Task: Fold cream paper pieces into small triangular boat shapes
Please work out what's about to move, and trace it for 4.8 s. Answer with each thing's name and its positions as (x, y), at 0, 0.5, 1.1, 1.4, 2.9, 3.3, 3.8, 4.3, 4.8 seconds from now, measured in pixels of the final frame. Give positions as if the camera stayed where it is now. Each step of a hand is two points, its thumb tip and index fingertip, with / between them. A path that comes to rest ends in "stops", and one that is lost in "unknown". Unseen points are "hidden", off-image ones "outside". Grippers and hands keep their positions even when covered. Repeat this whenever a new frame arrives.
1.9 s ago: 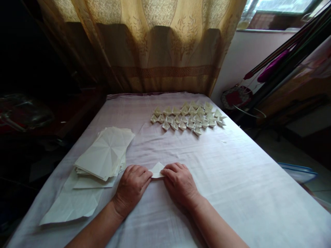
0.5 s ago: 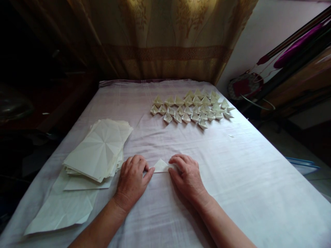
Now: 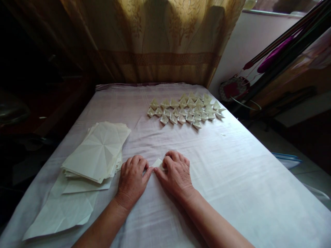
small folded cream paper piece: (158, 164) (160, 165) (160, 166) (158, 166) (147, 164) (148, 163) (149, 165) stops
left hand: (151, 167)/(147, 169) (153, 167)/(149, 169) (148, 169)/(145, 170) (146, 169)/(147, 164) (141, 166)/(139, 163) (142, 166)/(144, 165) (145, 166)/(145, 167) (144, 168)/(146, 170) (144, 168)/(145, 167)
right hand: (157, 166)/(163, 168) (172, 166)/(171, 167) (172, 166)/(171, 167) (170, 167)/(168, 161) (153, 164)/(154, 166) (155, 165)/(153, 165) (156, 166)/(152, 169) (156, 166)/(153, 167) (157, 166)/(151, 157)

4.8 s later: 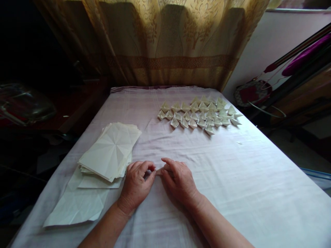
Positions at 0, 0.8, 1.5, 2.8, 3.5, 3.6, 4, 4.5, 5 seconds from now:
small folded cream paper piece: (158, 169) (161, 168) (160, 163) (164, 171) (165, 172) (165, 173) (162, 175) stops
left hand: (152, 171)/(154, 170) (153, 170)/(155, 171) (153, 167)/(152, 168) (159, 186)/(165, 174) (161, 188)/(164, 175) (160, 188)/(164, 175) (149, 183)/(160, 177) (150, 177)/(157, 171) (157, 171)/(157, 169)
right hand: (166, 170)/(161, 161) (170, 167)/(169, 160) (173, 164)/(168, 162) (173, 178)/(169, 176) (178, 179)/(171, 173) (177, 178)/(170, 172) (174, 179)/(169, 176) (174, 180)/(167, 173) (176, 181)/(169, 178)

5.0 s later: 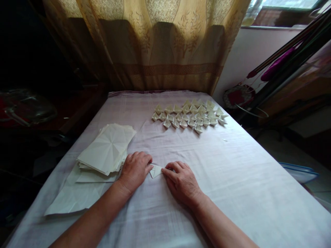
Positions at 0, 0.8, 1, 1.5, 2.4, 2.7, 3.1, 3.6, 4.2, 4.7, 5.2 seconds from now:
left hand: (151, 166)/(150, 164) (152, 167)/(152, 168) (152, 163)/(154, 164) (159, 172)/(161, 173) (151, 186)/(161, 180) (150, 186)/(161, 182) (149, 185)/(162, 181) (153, 185)/(165, 179) (146, 164)/(144, 162) (146, 164)/(145, 164) (146, 165)/(147, 166)
right hand: (167, 175)/(161, 172) (165, 172)/(163, 168) (169, 168)/(165, 168) (165, 173)/(162, 175) (162, 176)/(161, 178) (162, 175)/(162, 177) (163, 176)/(162, 177) (169, 173)/(163, 173) (166, 177)/(160, 174) stops

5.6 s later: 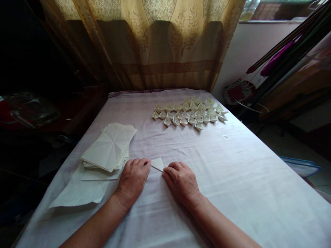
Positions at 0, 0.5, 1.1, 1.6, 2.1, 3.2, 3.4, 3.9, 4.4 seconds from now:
small folded cream paper piece: (157, 164) (156, 167) (156, 168) (156, 165) (157, 164) (162, 161) (159, 160) (156, 159) (155, 157)
left hand: (147, 168)/(151, 163) (144, 174)/(148, 170) (146, 174)/(145, 175) (147, 169)/(147, 171) (149, 166)/(147, 168) (153, 160)/(150, 165) (152, 159)/(150, 163) (150, 159)/(152, 166) (158, 163)/(159, 157)
right hand: (164, 171)/(163, 171) (165, 170)/(164, 172) (165, 170)/(164, 171) (164, 168)/(164, 170) (166, 166)/(165, 169) (166, 163)/(163, 155) (166, 161)/(163, 157) (165, 163)/(159, 160) (164, 164)/(155, 160)

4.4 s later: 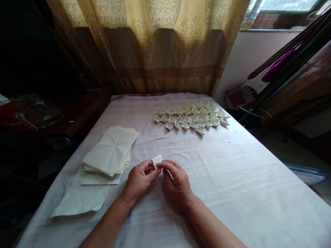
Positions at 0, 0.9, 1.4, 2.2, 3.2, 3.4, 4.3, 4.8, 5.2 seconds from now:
small folded cream paper piece: (157, 162) (160, 168) (162, 165) (161, 163) (161, 163) (161, 162) (159, 164) (159, 165) (163, 165)
left hand: (161, 169)/(161, 162) (157, 172)/(158, 161) (158, 169)/(161, 166) (158, 168)/(161, 164) (158, 169)/(160, 165) (157, 169)/(160, 163) (153, 168)/(154, 162) (157, 168)/(153, 167) (160, 170)/(165, 166)
right hand: (167, 170)/(157, 165) (165, 161)/(162, 163) (164, 157)/(161, 157) (166, 168)/(162, 160) (168, 175)/(163, 165) (168, 174)/(164, 162) (165, 175)/(164, 166) (166, 166)/(164, 165) (168, 168)/(165, 168)

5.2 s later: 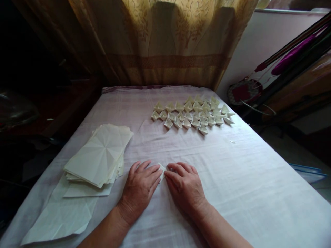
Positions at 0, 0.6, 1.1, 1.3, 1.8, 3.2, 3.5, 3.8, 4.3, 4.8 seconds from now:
left hand: (158, 177)/(163, 172) (158, 176)/(163, 167) (158, 176)/(162, 167) (158, 177)/(161, 169) (158, 175)/(158, 163) (142, 181)/(155, 172) (144, 179)/(155, 173) (152, 179)/(158, 173) (159, 180)/(162, 177) (158, 176)/(158, 177)
right hand: (168, 174)/(163, 174) (167, 177)/(160, 173) (170, 179)/(163, 169) (171, 179)/(165, 170) (165, 187)/(160, 175) (162, 190)/(160, 175) (163, 188)/(160, 176) (167, 184)/(161, 175) (166, 179)/(161, 176) (165, 175)/(162, 174)

